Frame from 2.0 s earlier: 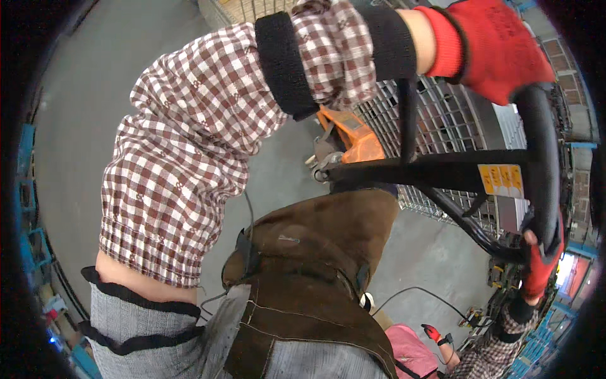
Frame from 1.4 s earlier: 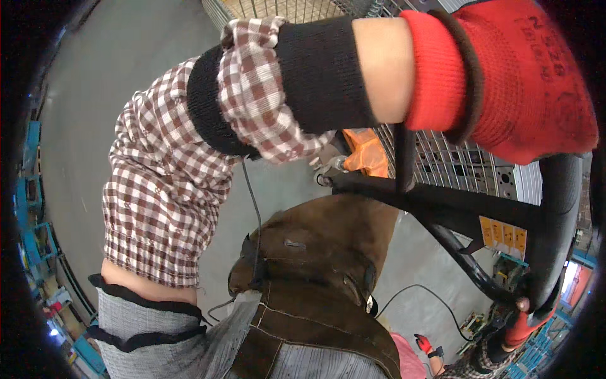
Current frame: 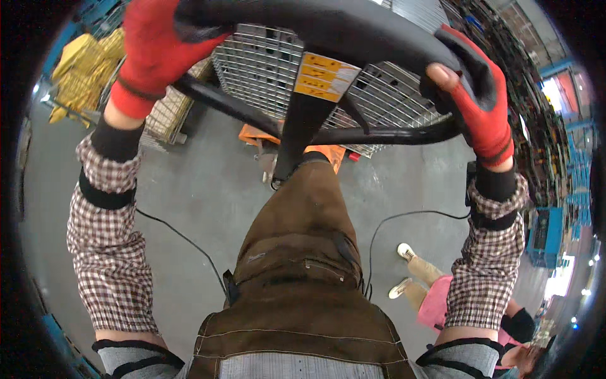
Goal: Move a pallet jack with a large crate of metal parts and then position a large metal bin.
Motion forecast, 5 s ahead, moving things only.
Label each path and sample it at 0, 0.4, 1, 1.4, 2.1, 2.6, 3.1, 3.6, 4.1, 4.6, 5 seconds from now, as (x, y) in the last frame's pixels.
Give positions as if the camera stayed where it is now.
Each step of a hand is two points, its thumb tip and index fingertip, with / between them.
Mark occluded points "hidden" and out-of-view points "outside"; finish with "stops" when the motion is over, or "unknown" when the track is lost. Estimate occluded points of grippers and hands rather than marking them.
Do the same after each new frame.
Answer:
orange pallet jack with black handle: (298, 128) (298, 127) (288, 121) (279, 129) (281, 172) (295, 170) (302, 172) (308, 148) stops
left hand: (251, 10)/outside (211, 22)/outside (247, 23)/outside (212, 53)/(205, 12) (200, 129)/(182, 92) (245, 90)/(243, 37) (253, 105)/(260, 41) (232, 188)/(216, 164) (239, 304)/(241, 308) (246, 273)/(245, 275) (186, 286)/(189, 288)
right hand: (436, 70)/(434, 32) (450, 69)/(440, 28) (403, 9)/(403, 14) (375, 34)/(385, 39) (397, 138)/(417, 120) (428, 137)/(435, 117) (454, 187)/(452, 144) (282, 203)/(276, 183) (328, 200)/(330, 193) (285, 183)/(285, 179) (192, 194)/(197, 186)

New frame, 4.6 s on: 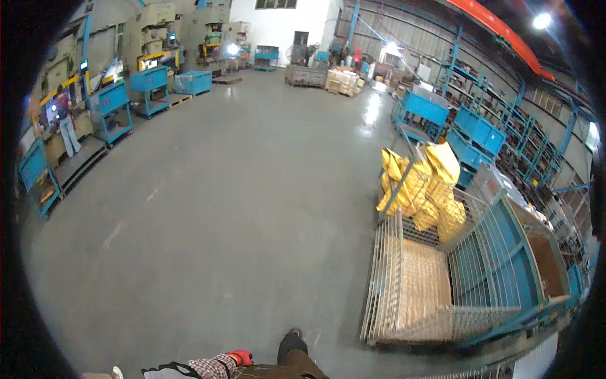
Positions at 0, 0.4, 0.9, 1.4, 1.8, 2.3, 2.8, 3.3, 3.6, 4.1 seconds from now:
left hand: (252, 365)/(248, 361) (240, 309)/(236, 309) (239, 282)/(234, 285) (267, 250)/(261, 256) (239, 234)/(237, 240) (254, 195)/(249, 199) (267, 161)/(264, 162) (320, 159)/(318, 160) (315, 160)/(314, 162) (297, 149)/(296, 151)
right hand: outside (329, 319)/(336, 320) (345, 297)/(346, 297) (347, 278)/(350, 280) (290, 184)/(291, 186) (339, 241)/(340, 243) (302, 170)/(305, 176) (299, 194)/(293, 202) (246, 192)/(243, 194) (262, 178)/(262, 182)

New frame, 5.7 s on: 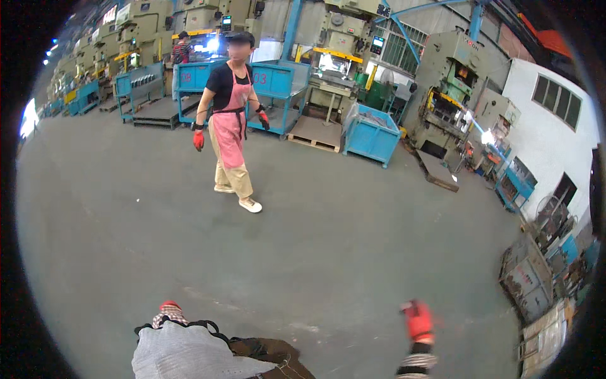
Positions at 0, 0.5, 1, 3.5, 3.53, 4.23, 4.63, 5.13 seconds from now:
large gray metal bin: (526, 280) (526, 280) (526, 280) (526, 280) (526, 280) (511, 269) (513, 271) (514, 273)
left hand: (185, 306)/(178, 303) (395, 296)/(387, 294) (328, 319)/(319, 321) (466, 219)/(463, 220) (468, 217)/(466, 218) (508, 246)/(506, 247) (511, 243)/(513, 244) (514, 244)/(517, 244)
right hand: (409, 309)/(411, 305) outside (426, 350)/(423, 351) (510, 249)/(512, 253) (509, 251)/(511, 256) (507, 261)/(505, 267) (511, 252)/(512, 258) (519, 254)/(517, 261)

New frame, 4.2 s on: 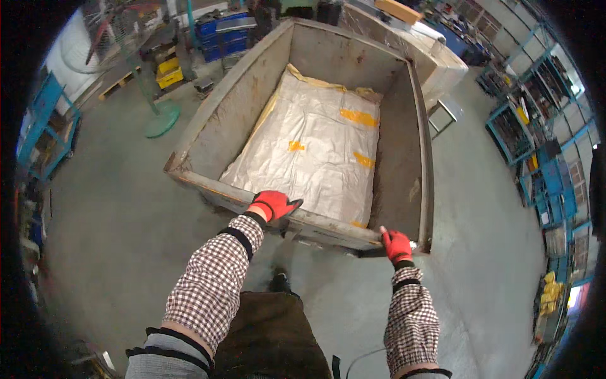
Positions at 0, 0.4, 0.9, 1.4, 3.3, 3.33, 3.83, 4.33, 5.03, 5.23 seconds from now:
large gray metal bin: (308, 142) (322, 140) (324, 139) (321, 142) (251, 225) (249, 249) (264, 245) (238, 272) (157, 319) (149, 324)
left hand: (300, 204)/(285, 200) (302, 202)/(295, 185) (300, 179)/(301, 165) (283, 203)/(290, 190) (222, 279)/(222, 271) (210, 278)/(208, 272) (186, 230)/(193, 218) (156, 248)/(161, 237) (131, 334)/(131, 325) (128, 340)/(127, 331)
right hand: (383, 232)/(390, 232) (367, 222)/(385, 219) (385, 192)/(396, 197) (370, 215)/(379, 222) (256, 341)/(272, 346) (238, 339)/(253, 346) (197, 307)/(221, 320) (164, 332)/(184, 341) outside outside

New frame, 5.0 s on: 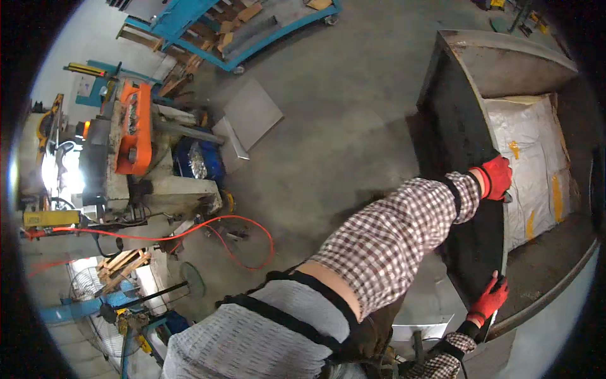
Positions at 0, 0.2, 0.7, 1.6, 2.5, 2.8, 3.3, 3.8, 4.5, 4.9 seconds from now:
large gray metal bin: (516, 175) (506, 181) (513, 178) (519, 193) (471, 227) (445, 261) (499, 277) (476, 287) stops
left hand: (501, 194)/(500, 182) (488, 206)/(487, 192) (493, 209)/(491, 194) (512, 228)/(511, 213) (406, 313)/(409, 298) (342, 346)/(343, 335) (361, 332)/(372, 321) (317, 351)/(313, 328) outside/(277, 366) (287, 374)/(280, 358)
right hand: (496, 275)/(505, 277) (485, 282)/(495, 284) (492, 279)/(498, 281) (507, 294)/(514, 293) (415, 365)/(430, 363) outside outside outside outside outside

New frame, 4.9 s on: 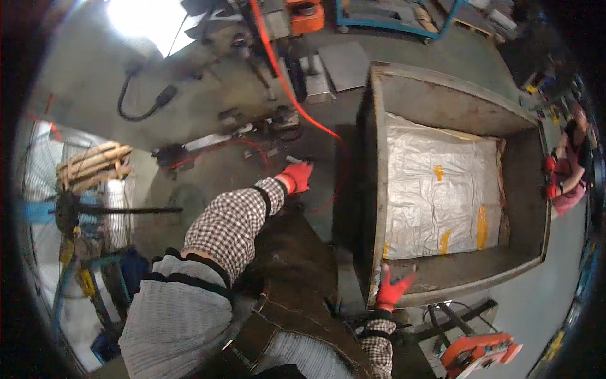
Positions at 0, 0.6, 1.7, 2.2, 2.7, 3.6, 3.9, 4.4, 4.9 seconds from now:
large gray metal bin: (447, 188) (411, 153) (364, 139) (379, 170) (414, 191) stops
left hand: (306, 191)/(311, 168) (377, 146)/(374, 138) (312, 137)/(309, 132) (300, 169)/(311, 161) (323, 328)/(351, 331) (276, 268)/(269, 254) (288, 293)/(281, 285) (323, 328)/(327, 329) (321, 324)/(323, 311)
right hand: (387, 270)/(414, 270) (372, 200)/(382, 210) (304, 201)/(319, 212) (293, 300)/(306, 307) (315, 338)/(319, 336) (371, 362)/(375, 359) (418, 334)/(416, 330) (476, 315)/(468, 310) (481, 317)/(473, 313)

